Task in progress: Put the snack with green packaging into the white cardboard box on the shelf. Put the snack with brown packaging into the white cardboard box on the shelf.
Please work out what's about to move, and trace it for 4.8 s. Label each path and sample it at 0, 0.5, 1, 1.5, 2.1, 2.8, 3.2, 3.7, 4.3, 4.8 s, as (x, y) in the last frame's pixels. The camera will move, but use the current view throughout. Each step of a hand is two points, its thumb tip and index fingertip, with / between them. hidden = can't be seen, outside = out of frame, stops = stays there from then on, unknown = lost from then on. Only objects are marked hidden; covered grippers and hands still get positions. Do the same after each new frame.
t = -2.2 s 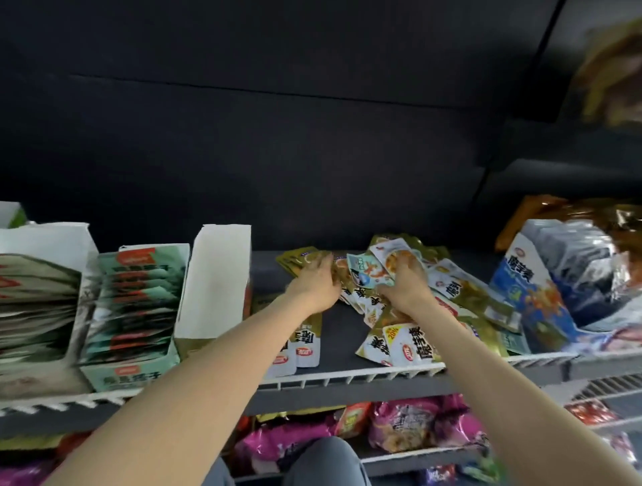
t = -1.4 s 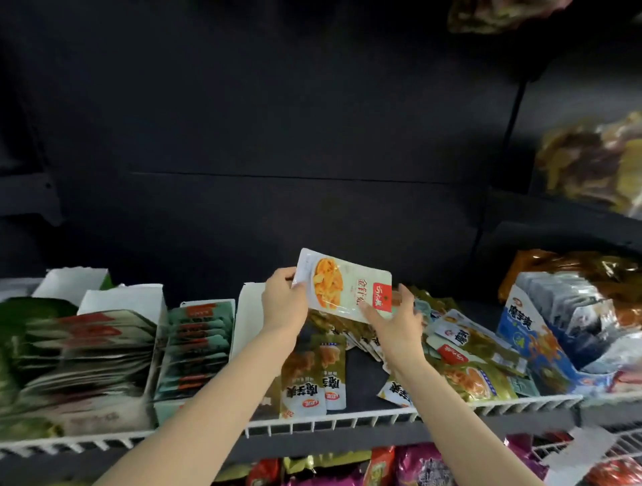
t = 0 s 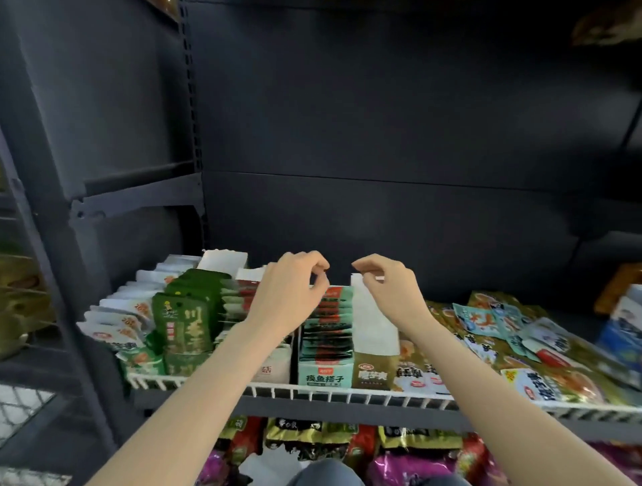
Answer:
pale green enoki mushroom packet: (545, 353) (541, 352) (538, 352) (532, 345) (442, 287) (267, 255) (276, 281) (261, 280) stops
brown and white konjac snack packet: hidden hidden hidden hidden hidden hidden hidden hidden (491, 350) (456, 293)
left hand: (318, 269)/(324, 263) (479, 330)/(465, 305) (524, 341)/(507, 345) (515, 322)/(497, 318) (461, 239)/(451, 239) (260, 231)/(260, 232) (269, 268)/(271, 271) (435, 283)/(433, 282) (481, 338)/(475, 319) (449, 291)/(450, 288)
right hand: (361, 272)/(344, 263) (509, 345)/(524, 318) (538, 339)/(539, 330) (547, 341)/(539, 322) (456, 279)/(458, 267) (298, 268)/(288, 258) (292, 280)/(291, 288) (453, 301)/(439, 291) (512, 338)/(504, 326) (466, 287)/(457, 283)

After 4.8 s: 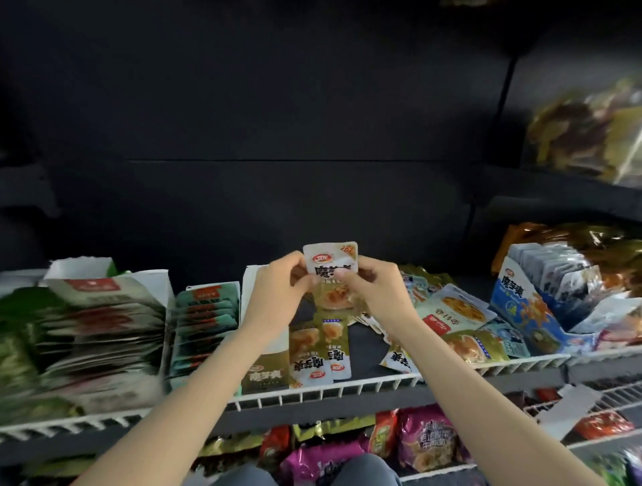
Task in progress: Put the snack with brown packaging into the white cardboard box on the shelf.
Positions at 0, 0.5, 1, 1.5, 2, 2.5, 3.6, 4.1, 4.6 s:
brown and white konjac snack packet: (331, 276) (246, 312) (254, 339) hidden hidden hidden hidden hidden hidden
brown and white konjac snack packet: (308, 355) (308, 355) (308, 355) (308, 355) (306, 335) (333, 310) (260, 330) hidden hidden
brown and white konjac snack packet: (335, 347) (335, 347) (335, 347) (335, 347) (335, 347) (335, 347) (335, 347) (335, 347) (360, 344)
left hand: (325, 275)/(326, 271) (227, 310)/(222, 313) (243, 328)/(240, 325) (304, 311)/(314, 298) (329, 360)/(318, 343) (323, 287)/(323, 291) (248, 320)/(254, 313) (324, 314)/(329, 306) (348, 338)/(345, 331)
right hand: (340, 268)/(331, 265) (244, 309)/(257, 310) (267, 337)/(265, 344) (334, 338)/(332, 322) (364, 344)/(346, 330) (359, 345)/(349, 295) (274, 326)/(267, 323) (369, 318)/(359, 301) (353, 350)/(367, 337)

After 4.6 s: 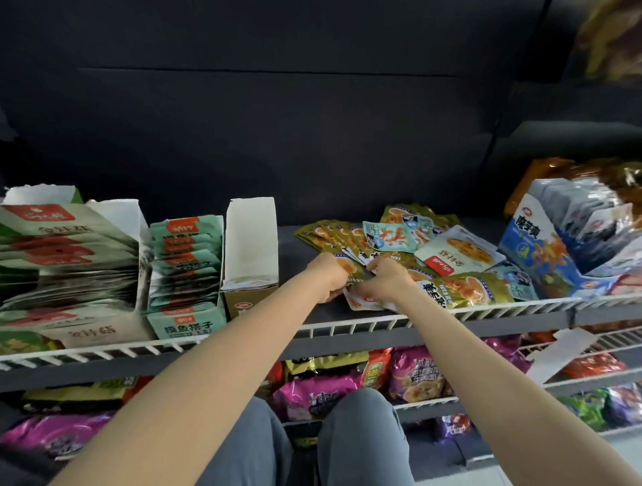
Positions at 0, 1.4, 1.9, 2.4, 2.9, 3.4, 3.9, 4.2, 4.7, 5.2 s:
brown and white konjac snack packet: (357, 286) (254, 255) (263, 276) (249, 282) stops
pale green enoki mushroom packet: (458, 253) (458, 253) (458, 253) (458, 253) (446, 248) (349, 198) (97, 160) (27, 177) (43, 210) hidden
left hand: (344, 279)/(341, 272) (234, 254)/(240, 245) (241, 270)/(246, 267) (377, 247)/(370, 228) (383, 260)/(374, 235) (343, 198)/(350, 202) (78, 153)/(74, 145) (0, 179)/outside (36, 196)/(47, 196) (331, 219)/(331, 209)
right hand: (349, 291)/(365, 278) (260, 246)/(244, 245) (274, 272)/(254, 268) (410, 256)/(431, 230) (411, 246)/(402, 240) (366, 185)/(370, 170) (138, 156)/(133, 161) (79, 186)/(78, 195) (80, 202)/(64, 205) (348, 229)/(341, 226)

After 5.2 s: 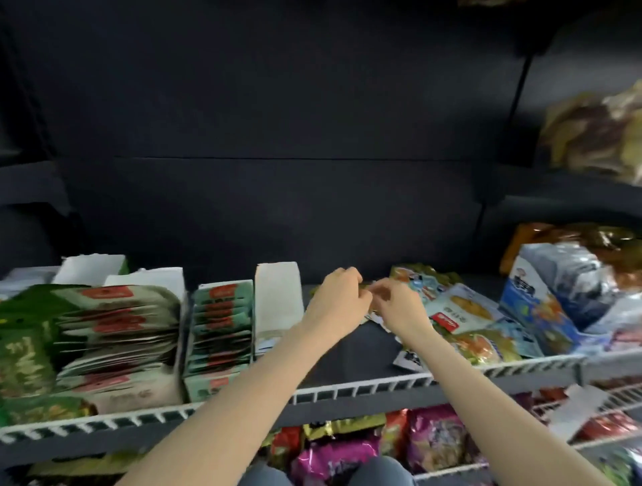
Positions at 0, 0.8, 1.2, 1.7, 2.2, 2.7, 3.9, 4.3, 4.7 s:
pale green enoki mushroom packet: (461, 310) (410, 277) (351, 251) (165, 234) (144, 267) hidden hidden hidden hidden
pale green enoki mushroom packet: hidden (470, 308) (470, 308) (470, 308) (470, 308) (470, 308) (404, 280) (326, 244) (178, 235)
left hand: (357, 284)/(355, 274) (416, 324)/(402, 285) (347, 251)/(345, 240) (98, 229)/(97, 230) (72, 261)/(71, 252) (168, 270)/(179, 259) (419, 326)/(405, 285) (319, 247)/(314, 235) (118, 222)/(121, 212)
right hand: (369, 292)/(362, 288) (425, 264)/(420, 276) (374, 245)/(376, 236) (174, 247)/(164, 235) (148, 267)/(142, 259) (220, 267)/(195, 254) (429, 258)/(422, 267) (350, 243)/(357, 225) (187, 242)/(179, 242)

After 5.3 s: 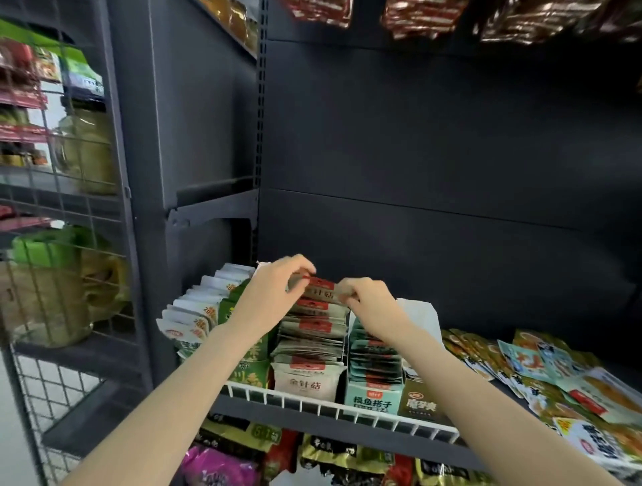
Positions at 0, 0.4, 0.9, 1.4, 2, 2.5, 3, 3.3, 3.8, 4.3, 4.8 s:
pale green enoki mushroom packet: (602, 395) (602, 395) (602, 395) (611, 396) (437, 284) (321, 276) hidden hidden hidden hidden hidden
pale green enoki mushroom packet: hidden hidden hidden hidden (618, 394) (618, 394) (618, 394) (618, 394) (635, 390) (560, 342) (451, 276)
left hand: (309, 278)/(317, 268) (374, 282)/(377, 272) (514, 355)/(502, 329) (527, 389)/(516, 351) (436, 278)/(445, 283) (301, 269)/(302, 268) (347, 290)/(351, 287) (472, 315)/(471, 305) (520, 373)/(502, 340) (555, 383)/(537, 344) (437, 273)/(431, 265)
right hand: (349, 294)/(334, 298) (409, 292)/(387, 278) (544, 375)/(560, 355) (562, 364)/(551, 355) (483, 284)/(499, 259) (348, 270)/(349, 277) (370, 286)/(361, 287) (485, 319)/(473, 313) (576, 390)/(589, 379) (569, 322)/(559, 329) (461, 281)/(451, 277)

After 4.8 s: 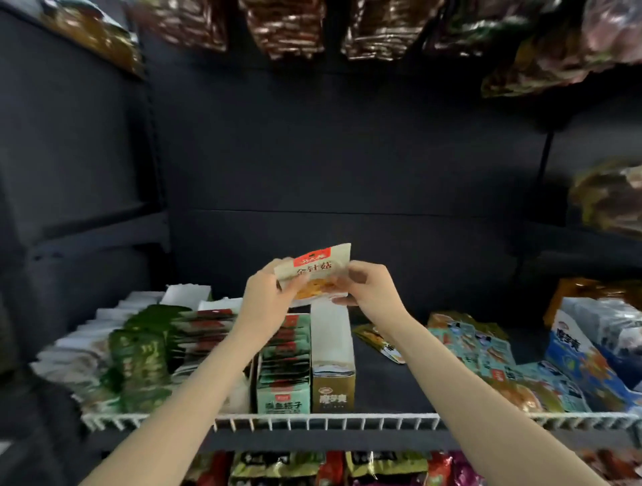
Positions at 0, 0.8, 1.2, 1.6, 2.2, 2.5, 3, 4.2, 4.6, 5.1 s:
pale green enoki mushroom packet: (315, 274) (208, 305) hidden hidden hidden hidden hidden hidden hidden hidden
teal green snack packet: (431, 339) (431, 339) (431, 339) (425, 339) (416, 339) (401, 314) (343, 292) (294, 318) (280, 316) (280, 316)
teal green snack packet: (462, 343) (462, 343) (462, 343) (462, 343) (462, 343) (462, 343) (462, 343) (462, 343) (462, 343) (432, 336)
left hand: (311, 273)/(310, 265) (193, 299)/(200, 288) (222, 298)/(229, 295) (372, 310)/(370, 301) (399, 340)/(384, 333) (389, 306)/(394, 317) (317, 293)/(319, 294) (280, 302)/(290, 300) (376, 310)/(381, 301) (414, 366)/(402, 337)
right hand: (338, 276)/(331, 274) (241, 287)/(234, 287) (247, 296)/(243, 302) (385, 320)/(379, 322) (417, 341)/(416, 343) (399, 329)/(396, 311) (364, 304)/(366, 299) (310, 307)/(296, 303) (402, 322)/(393, 310) (437, 348)/(442, 346)

